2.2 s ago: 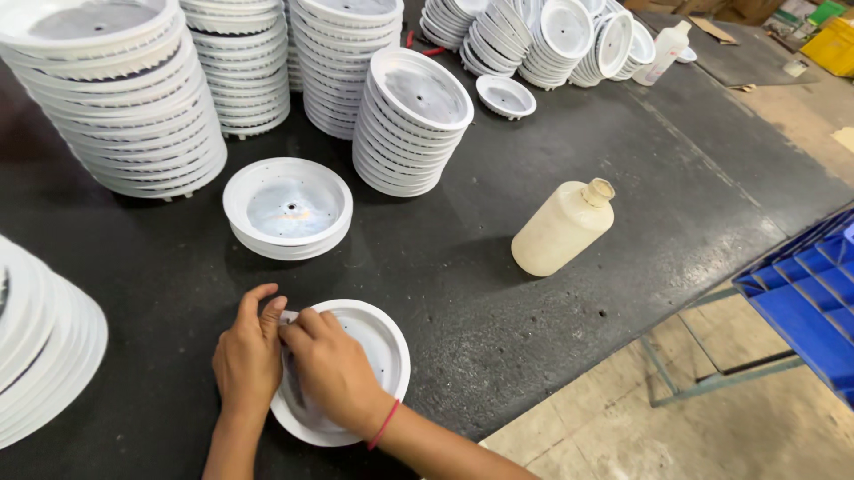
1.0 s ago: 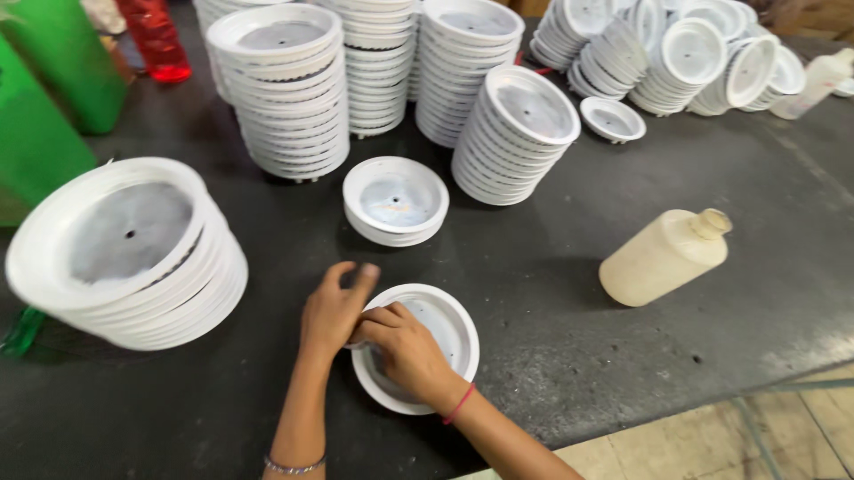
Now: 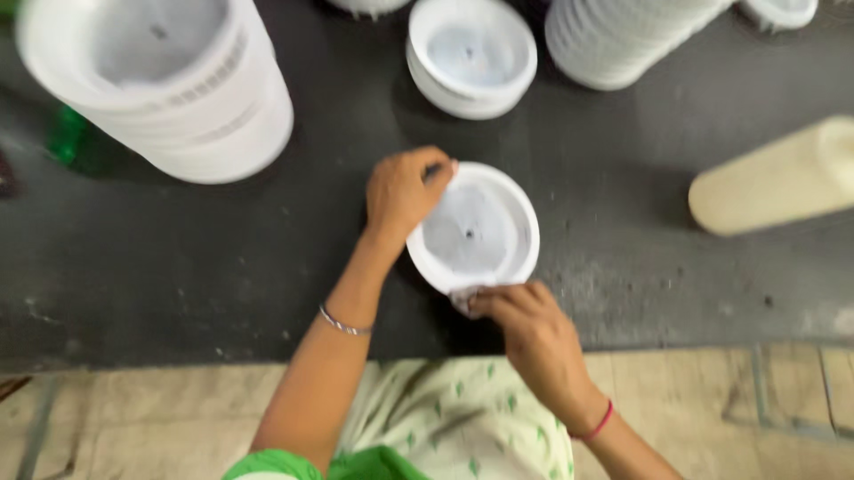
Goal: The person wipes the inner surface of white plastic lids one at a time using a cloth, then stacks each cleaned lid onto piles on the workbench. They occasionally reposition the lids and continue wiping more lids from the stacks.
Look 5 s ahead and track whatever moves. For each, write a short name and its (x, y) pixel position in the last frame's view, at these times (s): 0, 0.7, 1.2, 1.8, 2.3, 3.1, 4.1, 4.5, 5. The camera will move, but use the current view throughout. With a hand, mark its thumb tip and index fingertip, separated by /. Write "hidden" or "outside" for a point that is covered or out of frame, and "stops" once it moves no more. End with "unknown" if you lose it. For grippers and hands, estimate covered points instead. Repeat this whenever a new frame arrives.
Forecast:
white plastic lid with grey centre: (471, 232) (470, 231) (471, 229) (471, 229) (474, 229) (499, 231) outside outside (138, 5)
small greyish cloth: (468, 301) (504, 274) (547, 308) (612, 259) (609, 258) (609, 258) (601, 252) stops
left hand: (460, 161)/(450, 162) (458, 164)/(450, 169) (401, 119)/(402, 136) (395, 123)/(401, 134) (425, 232)/(413, 216) (444, 240)/(434, 215) (113, 53)/(38, 35) (237, 88)/(100, 26) (226, 93)/(114, 28)
right hand: (509, 324)/(478, 309) (534, 293)/(513, 280) (555, 281)/(546, 264) (622, 239)/(628, 233) (618, 240)/(626, 229) (622, 249)/(626, 236) (612, 236)/(618, 227) (613, 234)/(618, 227) (611, 242)/(617, 227)

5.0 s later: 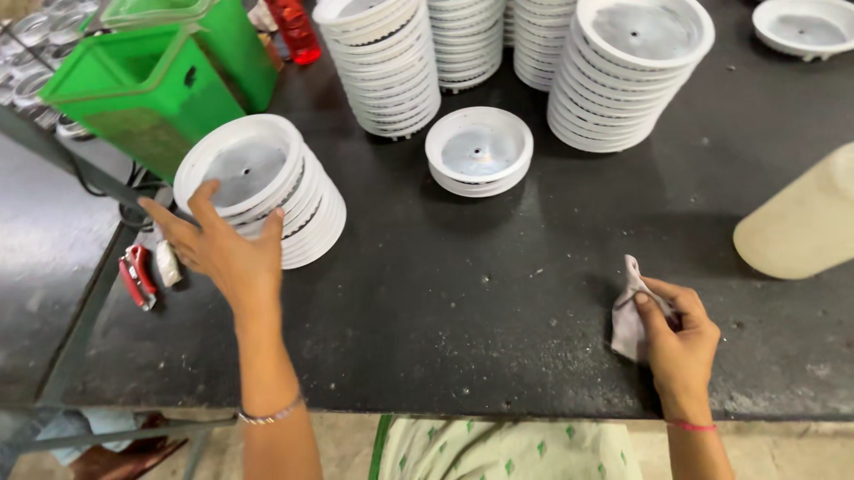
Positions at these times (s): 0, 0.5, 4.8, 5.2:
small greyish cloth: (632, 315) (632, 313) hidden outside
white plastic lid with shiny centre: (479, 145) (478, 146) (485, 299) (485, 299)
cream plastic bottle: (801, 221) (801, 221) (797, 196) (804, 196)
left hand: (285, 210)/(222, 185) (480, 184)/(459, 171) (437, 222)/(441, 217) (441, 222)/(444, 216)
right hand: (640, 297)/(644, 281) (637, 295)/(641, 280) outside outside

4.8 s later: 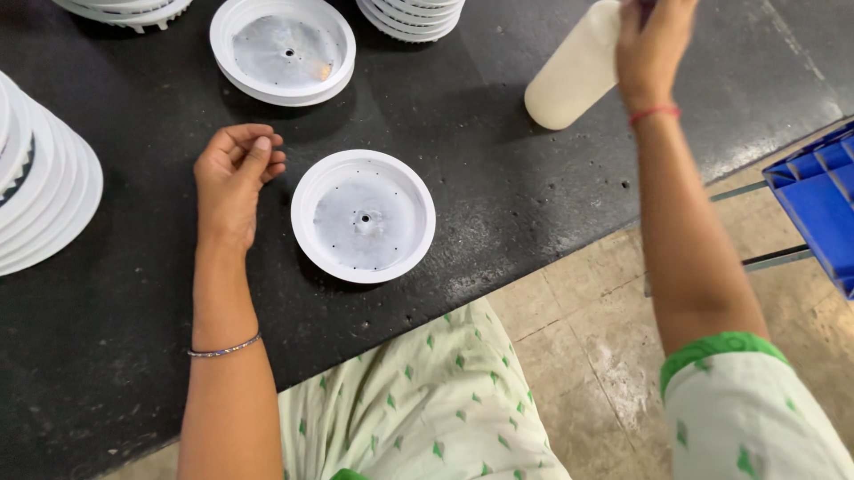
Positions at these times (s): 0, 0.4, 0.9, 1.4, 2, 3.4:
small greyish cloth: hidden (655, 6) (504, 116) (393, 148) (365, 140) (359, 294)
left hand: (267, 140)/(270, 134) (273, 139)/(274, 132) (289, 141)/(288, 134) (319, 201)/(321, 182) (320, 202)/(315, 191) (310, 186)/(317, 172)
right hand: (640, 2)/outside (676, 9)/outside (508, 100)/(495, 84) (403, 162)/(393, 143) (378, 159)/(360, 139) (411, 299)/(370, 295)

